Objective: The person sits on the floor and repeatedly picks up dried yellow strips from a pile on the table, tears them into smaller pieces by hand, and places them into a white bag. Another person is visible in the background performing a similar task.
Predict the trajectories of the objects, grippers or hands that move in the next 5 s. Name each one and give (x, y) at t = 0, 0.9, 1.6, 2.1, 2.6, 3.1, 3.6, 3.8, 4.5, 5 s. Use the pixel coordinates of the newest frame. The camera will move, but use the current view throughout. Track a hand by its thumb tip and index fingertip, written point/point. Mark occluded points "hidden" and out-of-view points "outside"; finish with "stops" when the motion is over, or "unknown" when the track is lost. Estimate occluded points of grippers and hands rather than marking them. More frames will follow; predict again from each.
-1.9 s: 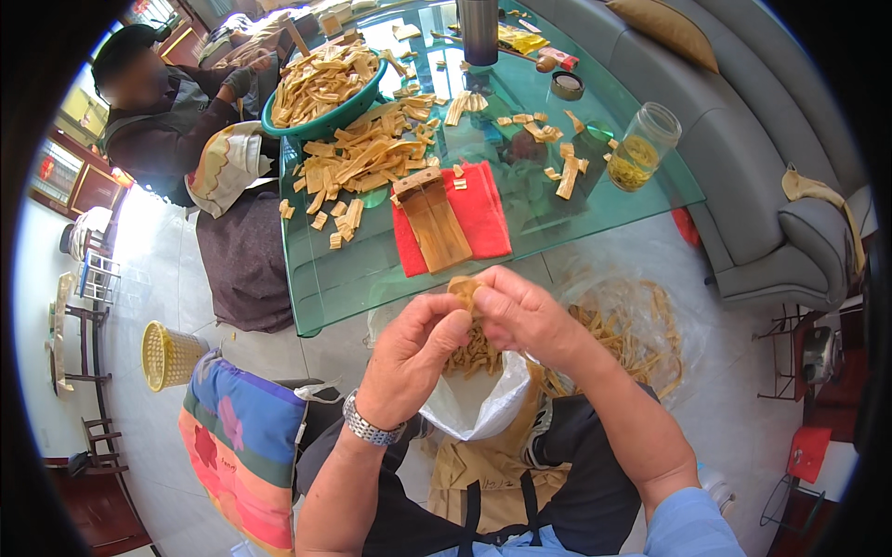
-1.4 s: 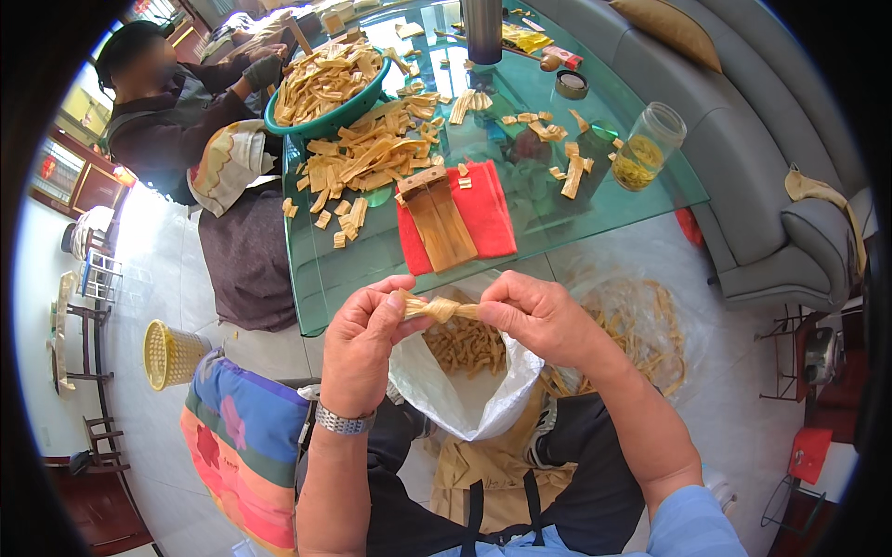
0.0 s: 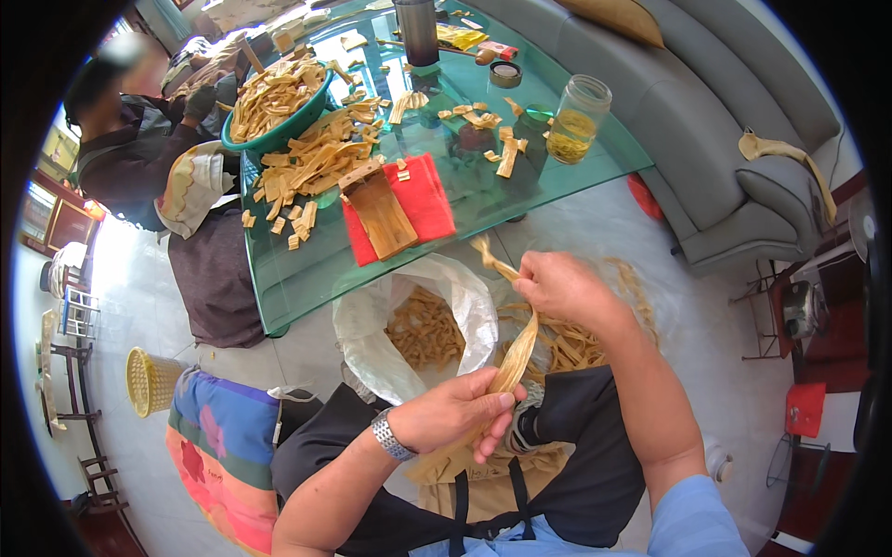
yellow tofu skin strip: (521, 341) (456, 278) (457, 326) (424, 316) (421, 305) (403, 306) (447, 398) (436, 387) (446, 306) (430, 288)
left hand: (513, 392)/(527, 395) (458, 321)/(470, 305) (429, 317)/(436, 299) (419, 319)/(423, 283) (406, 306)/(410, 297) (398, 330)/(377, 275) (440, 418)/(425, 418) (418, 403)/(409, 408) (447, 336)/(456, 307) (423, 308)/(435, 300)
right hand: (516, 280)/(527, 276) (438, 353)/(431, 339) (451, 296)/(457, 329) (436, 303)/(436, 307) (428, 307)/(423, 315) (430, 314)/(431, 316) (464, 396)/(465, 390) (464, 386)/(466, 380) (457, 329)/(432, 309) (451, 319)/(449, 306)

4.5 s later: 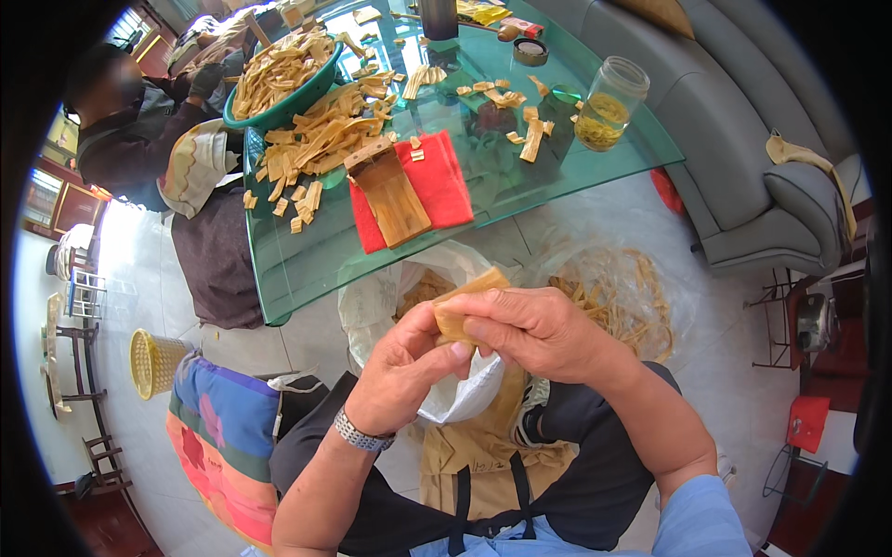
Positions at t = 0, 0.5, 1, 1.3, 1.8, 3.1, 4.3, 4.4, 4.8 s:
yellow tofu skin strip: (460, 306) (443, 284) (429, 318) (432, 324) (435, 328) (460, 307) (440, 381) (436, 355) (403, 265)
left hand: (460, 339)/(471, 306) (434, 306)/(447, 296) (420, 311)/(431, 300) (422, 332)/(447, 319) (417, 336)/(414, 319) (459, 349)/(456, 319) (452, 397)/(433, 418) (438, 372)/(428, 398) (386, 266)/(395, 255)
right hand: (471, 333)/(445, 310) (464, 320)/(463, 305) (443, 322)/(453, 292) (446, 334)/(441, 325) (451, 354)/(444, 328) (470, 318)/(460, 306) (462, 381)/(458, 368) (463, 354)/(451, 340) (426, 265)/(418, 248)

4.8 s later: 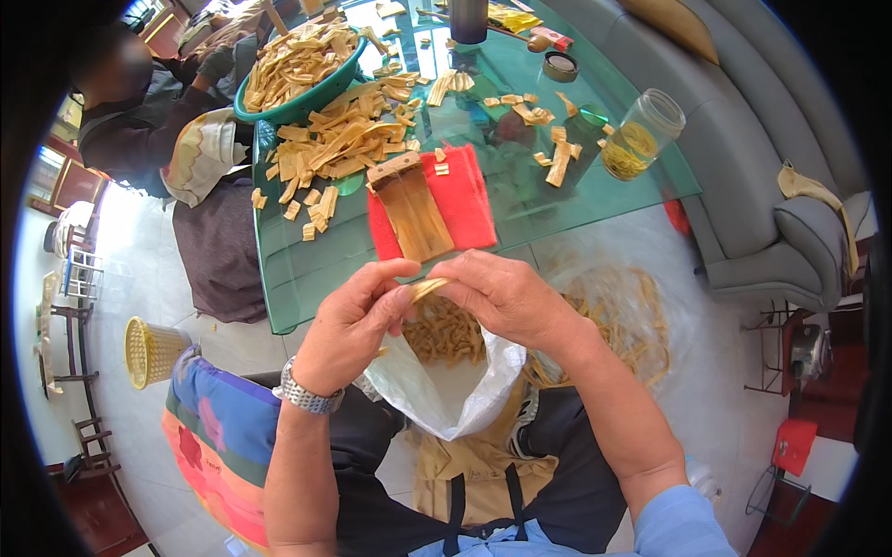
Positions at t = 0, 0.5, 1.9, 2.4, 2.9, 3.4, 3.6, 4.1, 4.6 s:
yellow tofu skin strip: (425, 288) (423, 219) (423, 231) (411, 214) (385, 223) (389, 252) (401, 234) (410, 210) (436, 232)
left hand: (408, 290)/(417, 276) (396, 232)/(398, 222) (396, 239)/(393, 233) (392, 223)/(395, 223) (383, 233)/(373, 232) (359, 210)/(363, 181) (357, 201)/(350, 190) (371, 211)/(366, 187) (378, 236)/(381, 226)
right hand: (448, 290)/(441, 271) (452, 228)/(445, 204) (456, 226)/(443, 207) (454, 213)/(436, 195) (466, 203)/(464, 197) (494, 155)/(508, 121) (429, 248)/(431, 202) (450, 204)/(453, 196) (452, 233)/(451, 234)

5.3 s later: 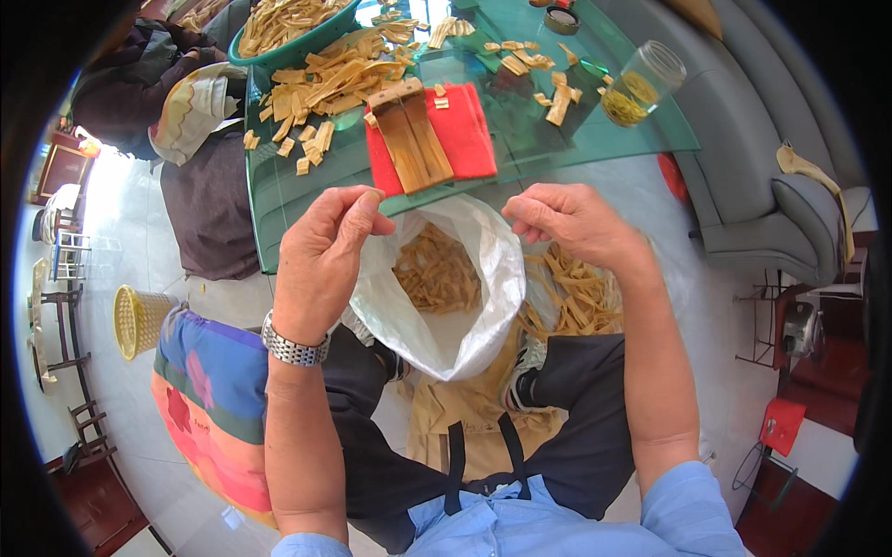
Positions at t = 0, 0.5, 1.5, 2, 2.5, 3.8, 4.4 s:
long yellow tofu skin strip: hidden hidden (591, 243) (511, 284) (580, 385) (491, 309) (445, 329)
left hand: (372, 201)/(379, 201) (378, 235)/(381, 231) (450, 281)/(448, 266) (527, 285)/(515, 241) (496, 322)/(540, 297) (492, 341)/(511, 348) (466, 259)/(482, 268)
right hand: (514, 202)/(509, 222) (551, 270)/(555, 271) (624, 215)/(602, 235) (613, 503)/(546, 463) (621, 508)/(632, 462) (568, 245)/(555, 236) (486, 274)/(454, 238)

